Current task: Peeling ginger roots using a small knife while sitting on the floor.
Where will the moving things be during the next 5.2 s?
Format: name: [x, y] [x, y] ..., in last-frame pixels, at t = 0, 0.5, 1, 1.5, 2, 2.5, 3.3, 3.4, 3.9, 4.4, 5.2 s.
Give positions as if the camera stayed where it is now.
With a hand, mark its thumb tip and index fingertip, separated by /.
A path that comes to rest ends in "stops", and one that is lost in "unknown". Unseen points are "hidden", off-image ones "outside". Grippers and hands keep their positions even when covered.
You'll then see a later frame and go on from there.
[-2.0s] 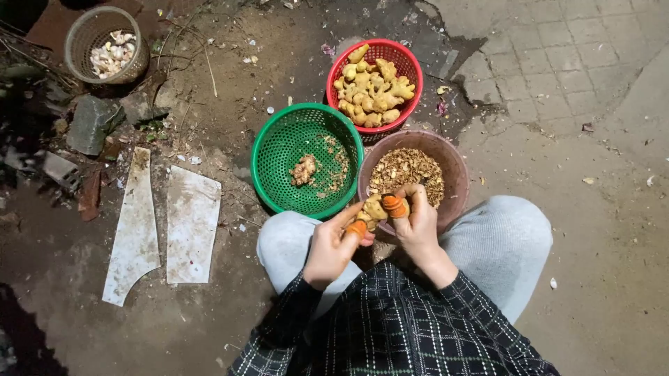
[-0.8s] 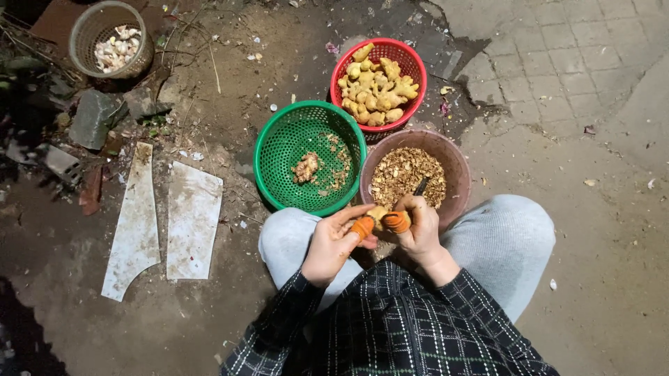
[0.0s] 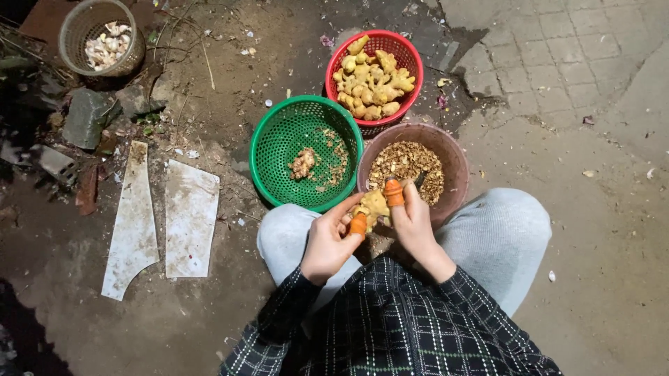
knobby yellow ginger root: [371, 208] [369, 207] [373, 203] [372, 207] [367, 206] [368, 208] [374, 211] [375, 211] [377, 210] [356, 218] [364, 211]
left hand: [362, 233]/[361, 194] [365, 234]/[357, 193] [369, 235]/[357, 195] [348, 219]/[356, 191] [365, 223]/[351, 194] [358, 228]/[346, 195] [364, 219]/[362, 193] [365, 222]/[363, 192] [348, 232]/[358, 200] [326, 197]/[356, 199] [347, 203]/[356, 182]
right hand: [391, 192]/[389, 194] [394, 193]/[393, 195] [398, 190]/[396, 191] [386, 192]/[387, 200] [379, 202]/[379, 181] [383, 205]/[379, 187] [390, 193]/[373, 193] [390, 191]/[373, 194] [392, 195]/[380, 192] [371, 203]/[353, 191] [378, 224]/[371, 203]

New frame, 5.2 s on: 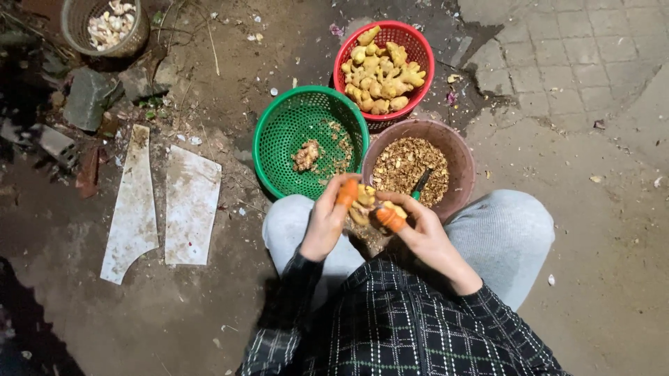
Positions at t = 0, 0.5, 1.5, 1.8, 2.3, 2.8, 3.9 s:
knobby yellow ginger root: [368, 206] [369, 213] [371, 213] [376, 217] [351, 194] [359, 202] [359, 205]
left hand: [351, 197]/[361, 176] [371, 228]/[362, 193] [377, 229]/[367, 196] [359, 230]/[361, 198] [332, 181]/[341, 167] [358, 190]/[362, 164] [357, 173]/[371, 176]
right hand: [381, 219]/[375, 197] [404, 200]/[375, 196] [402, 207]/[383, 199] [404, 187]/[390, 199] [386, 208]/[383, 192] [379, 218]/[372, 194] [388, 216]/[376, 200]

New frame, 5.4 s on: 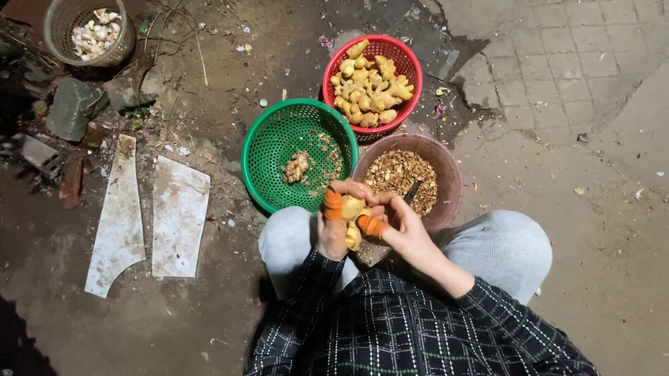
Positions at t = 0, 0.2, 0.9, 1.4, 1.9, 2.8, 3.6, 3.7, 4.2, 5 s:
knobby yellow ginger root: [352, 220] [354, 222] [356, 219] [358, 227] [355, 231] [368, 209] [369, 206] [367, 207] [370, 207] [365, 213]
left hand: [325, 199]/[359, 198] [329, 202]/[362, 200] [339, 183]/[368, 191] [359, 190]/[372, 186] [352, 195]/[373, 199] [350, 193]/[371, 186] [366, 188]/[368, 201] [359, 189]/[369, 200] [362, 190]/[371, 197] [351, 191]/[369, 194]
right hand: [375, 229]/[371, 203] [382, 227]/[371, 206] [376, 226]/[378, 207] [381, 225]/[372, 198] [378, 225]/[368, 207] [384, 223]/[381, 206] [377, 231]/[374, 205] [383, 227]/[378, 205] [387, 218]/[382, 200] [388, 216]/[377, 197]

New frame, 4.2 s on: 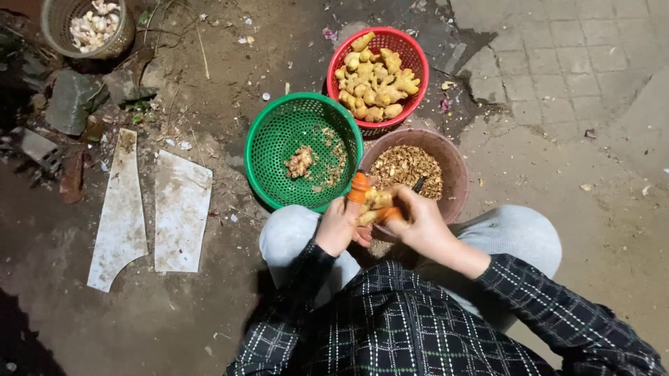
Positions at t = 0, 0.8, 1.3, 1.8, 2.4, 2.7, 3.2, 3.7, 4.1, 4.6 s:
knobby yellow ginger root: [373, 206] [368, 211] [384, 189] [378, 194] [374, 200] [378, 194] [406, 181] [393, 182] [392, 187] [390, 190]
left hand: [366, 188]/[374, 195] [354, 189]/[372, 192] [359, 184]/[366, 178] [380, 214]/[374, 200] [376, 220]/[370, 200] [382, 223]/[373, 200] [447, 357]/[456, 360] [378, 214]/[369, 184] [380, 212]/[382, 191] [380, 223]/[381, 198]
right hand: [390, 217]/[385, 198] [391, 215]/[380, 196] [410, 188]/[386, 196] [399, 205]/[377, 189] [398, 209]/[377, 183] [398, 203]/[388, 182] [447, 183]/[419, 175] [422, 198]/[408, 183] [421, 194]/[401, 177] [420, 192]/[398, 183]

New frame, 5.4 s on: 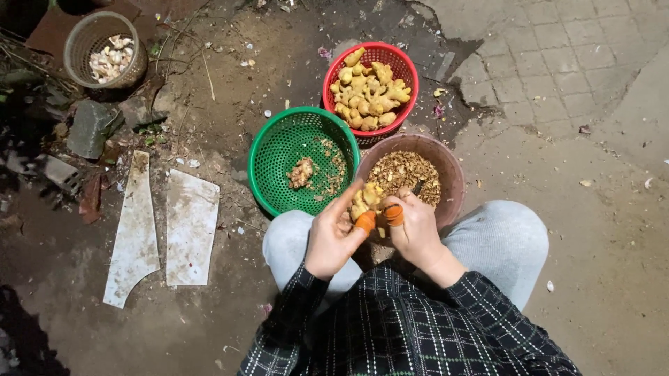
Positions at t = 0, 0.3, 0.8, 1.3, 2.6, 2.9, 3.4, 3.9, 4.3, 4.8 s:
knobby yellow ginger root: [369, 204] [383, 215] [375, 227] [378, 227] [369, 225] [352, 218] [347, 224] [336, 234] [336, 236] [341, 237]
small knife with green handle: [416, 190] [416, 190] [416, 190] [416, 190] [416, 190] [416, 190] [424, 200] [357, 228] [364, 228] [357, 230]
left hand: [369, 222]/[359, 179] [370, 224]/[359, 208] [367, 241]/[376, 215] [370, 239]/[375, 215] [355, 240]/[368, 220] [335, 209]/[337, 194] [317, 193]/[346, 186] [311, 195]/[350, 197] [302, 193]/[343, 203] [297, 204]/[341, 204]
right hand: [392, 208]/[381, 210] [419, 188]/[392, 196] [397, 196]/[377, 212] [397, 206]/[379, 217] [386, 261]/[375, 236] [367, 204]/[352, 209] [410, 213]/[433, 196] [381, 255]/[367, 223] [382, 260]/[373, 227] [378, 257]/[371, 225]

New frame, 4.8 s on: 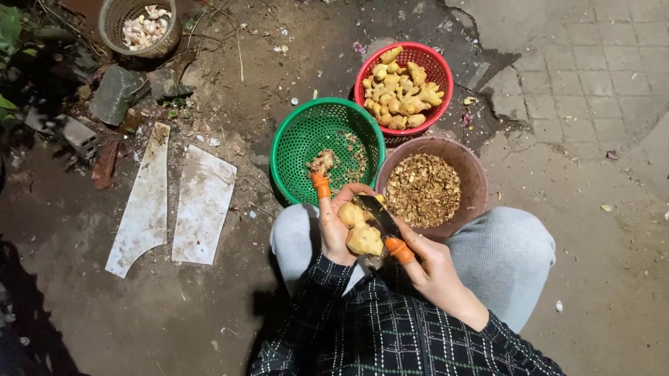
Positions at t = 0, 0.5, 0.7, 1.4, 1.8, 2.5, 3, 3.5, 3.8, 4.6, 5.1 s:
knobby yellow ginger root: [362, 227] [368, 225] [368, 224] [368, 231] [370, 231] [371, 237] [376, 237] [368, 229] [370, 226] [376, 238] [378, 235]
small knife with green handle: [382, 220] [378, 224] [401, 220] [395, 229] [381, 232] [401, 226] [404, 223] [403, 233] [386, 223] [403, 220] [405, 223]
left hand: [321, 189]/[365, 194] [324, 184]/[375, 195] [331, 184]/[374, 196] [340, 180]/[383, 202] [341, 184]/[385, 204] [329, 195]/[382, 206] [334, 208]/[389, 209] [333, 186]/[381, 201] [340, 188]/[372, 203] [350, 192]/[372, 205] [350, 203]/[374, 210]
right hand: [396, 251]/[393, 219] [394, 257]/[393, 227] [405, 250]/[407, 219] [406, 259]/[400, 209] [392, 257]/[398, 202] [415, 241]/[394, 205] [413, 236]/[395, 204] [403, 243]/[402, 192] [391, 246]/[393, 197] [404, 234]/[395, 208] [405, 233]/[388, 203]

